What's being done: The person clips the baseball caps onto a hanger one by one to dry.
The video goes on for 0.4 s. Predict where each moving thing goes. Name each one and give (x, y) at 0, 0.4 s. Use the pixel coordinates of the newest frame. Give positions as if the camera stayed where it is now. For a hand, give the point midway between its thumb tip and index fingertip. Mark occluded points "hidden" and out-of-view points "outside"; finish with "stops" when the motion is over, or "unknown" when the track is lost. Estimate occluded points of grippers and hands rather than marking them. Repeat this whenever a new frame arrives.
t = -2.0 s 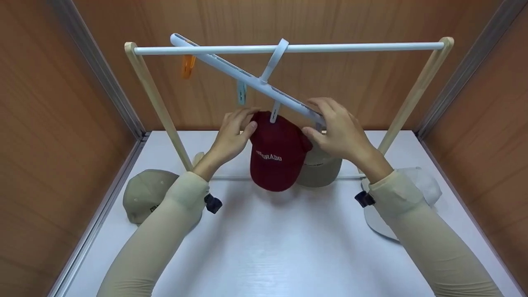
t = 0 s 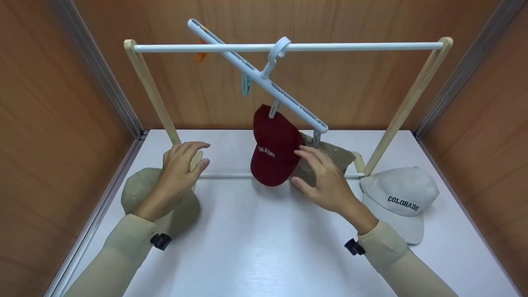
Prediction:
left hand: (205, 153) (191, 156)

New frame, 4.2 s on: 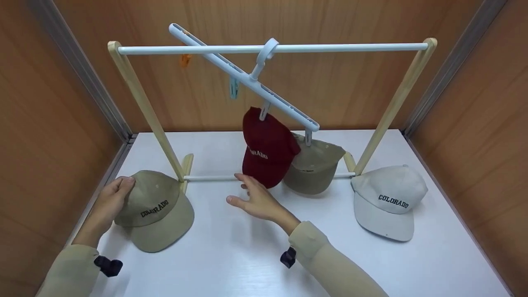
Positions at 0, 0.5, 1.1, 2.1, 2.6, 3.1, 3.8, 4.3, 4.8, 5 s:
khaki Colorado cap: (154, 209) (157, 210) (168, 210) (188, 211) (195, 211) (202, 213) (208, 213) (212, 209) (216, 202) (217, 198)
left hand: (131, 181) (136, 183) (151, 181) (175, 180) (184, 180) (194, 182) (195, 182) (198, 176) (201, 166) (202, 160)
right hand: (227, 186) (221, 183) (218, 182) (211, 177) (207, 176) (203, 184) (211, 188) (216, 183) (220, 174) (221, 169)

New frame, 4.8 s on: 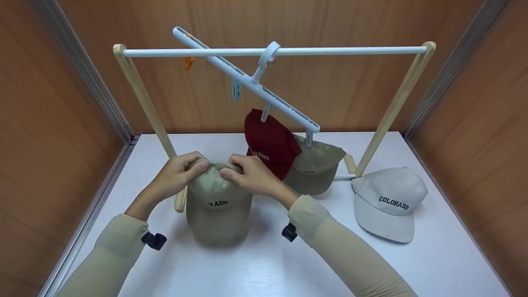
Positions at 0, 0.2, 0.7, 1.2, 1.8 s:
khaki Colorado cap: (219, 202) (220, 198) (222, 188) (224, 177) (226, 169)
left hand: (204, 167) (205, 161) (205, 149) (207, 137) (209, 128)
right hand: (222, 174) (223, 170) (224, 159) (227, 147) (227, 132)

